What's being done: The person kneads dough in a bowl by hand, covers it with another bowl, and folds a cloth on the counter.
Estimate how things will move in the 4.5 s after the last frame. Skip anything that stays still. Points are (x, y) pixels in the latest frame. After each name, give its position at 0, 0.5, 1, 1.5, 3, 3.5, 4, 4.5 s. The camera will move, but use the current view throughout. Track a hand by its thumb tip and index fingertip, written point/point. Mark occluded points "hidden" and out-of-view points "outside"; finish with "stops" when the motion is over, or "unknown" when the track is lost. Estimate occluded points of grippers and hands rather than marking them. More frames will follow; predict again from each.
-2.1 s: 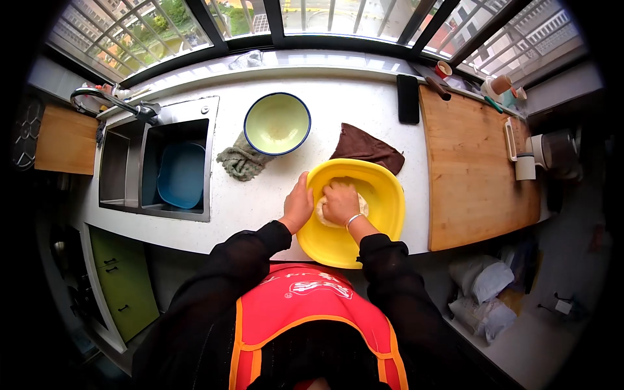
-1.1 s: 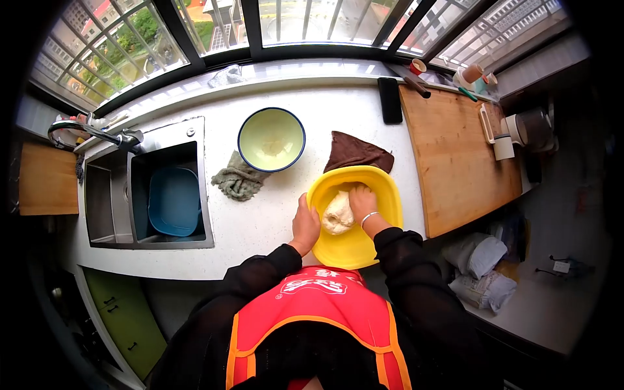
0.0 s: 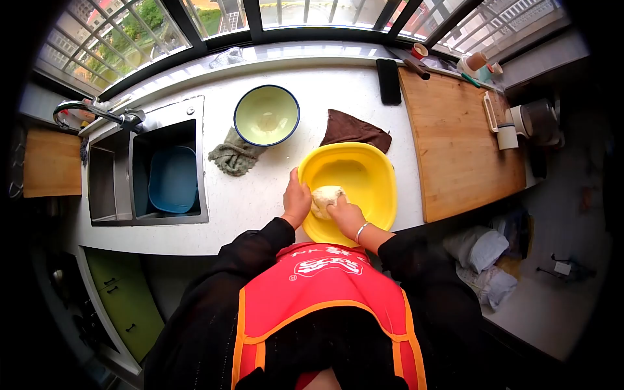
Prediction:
ball of dough: (328, 201) (324, 199) (331, 201) (331, 198) (343, 222) (340, 204) (336, 184) (339, 203)
right hand: (336, 214)/(334, 210) (326, 211)/(330, 208) (348, 233)/(344, 232) (333, 225)/(335, 224) (347, 231)/(351, 222) (349, 205)/(346, 199) (321, 174)/(317, 167) (334, 213)/(336, 202)

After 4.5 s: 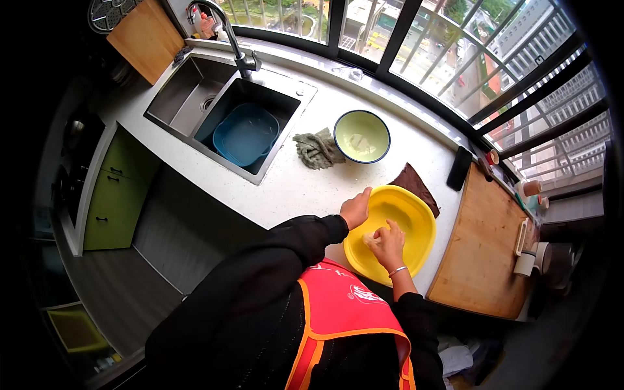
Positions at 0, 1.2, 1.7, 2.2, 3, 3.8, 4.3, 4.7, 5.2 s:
ball of dough: (376, 238) (376, 234) (362, 238) (384, 239) (375, 247) (386, 241) (379, 239) (385, 242) (381, 235)
left hand: (367, 204)/(368, 188) (357, 219)/(357, 202) (358, 216)/(358, 200) stops
right hand: (370, 242)/(377, 235) (400, 220)/(400, 219) (356, 241)/(373, 228) (388, 239)/(397, 229) (367, 258)/(364, 251) (393, 247)/(399, 227) (370, 249)/(391, 224) (440, 229)/(413, 219) (375, 228)/(393, 217)

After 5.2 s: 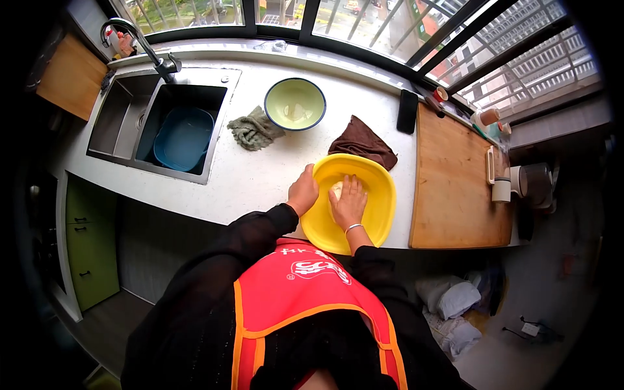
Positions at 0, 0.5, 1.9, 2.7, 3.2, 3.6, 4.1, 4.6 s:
yellow plastic basin: (348, 203) (349, 204) (349, 204) (349, 204) (349, 204) (351, 204) (370, 155) (326, 95)
pale green bowl with blue rim: (294, 104) (294, 104) (335, 171) (349, 203) (339, 201) (341, 199) (364, 153) (319, 101)
left hand: (314, 181)/(311, 166) (308, 158)/(293, 148) (299, 182)/(307, 181) (335, 219)/(336, 215) (322, 198)/(326, 168) (319, 183)/(335, 157) (323, 132)/(335, 101) (288, 71)/(296, 57)
right hand: (333, 192)/(348, 176) (332, 223)/(337, 220) (381, 191)/(362, 175) (357, 204)/(362, 193) (337, 203)/(346, 189) (369, 237)/(384, 228) (404, 188)/(412, 177) (357, 121)/(360, 113)

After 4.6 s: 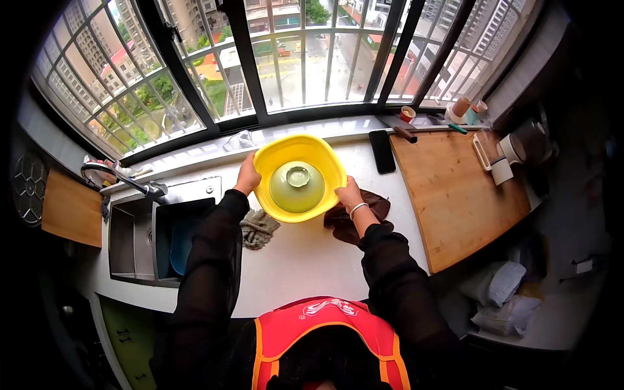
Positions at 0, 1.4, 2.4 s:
brown cloth: (351, 217) (355, 241) (355, 254)
left hand: (258, 170)/(259, 153) (333, 283)/(334, 278) (330, 266)/(332, 264)
right hand: (337, 188)/(337, 178) (365, 282)/(363, 281) (373, 269)/(371, 266)

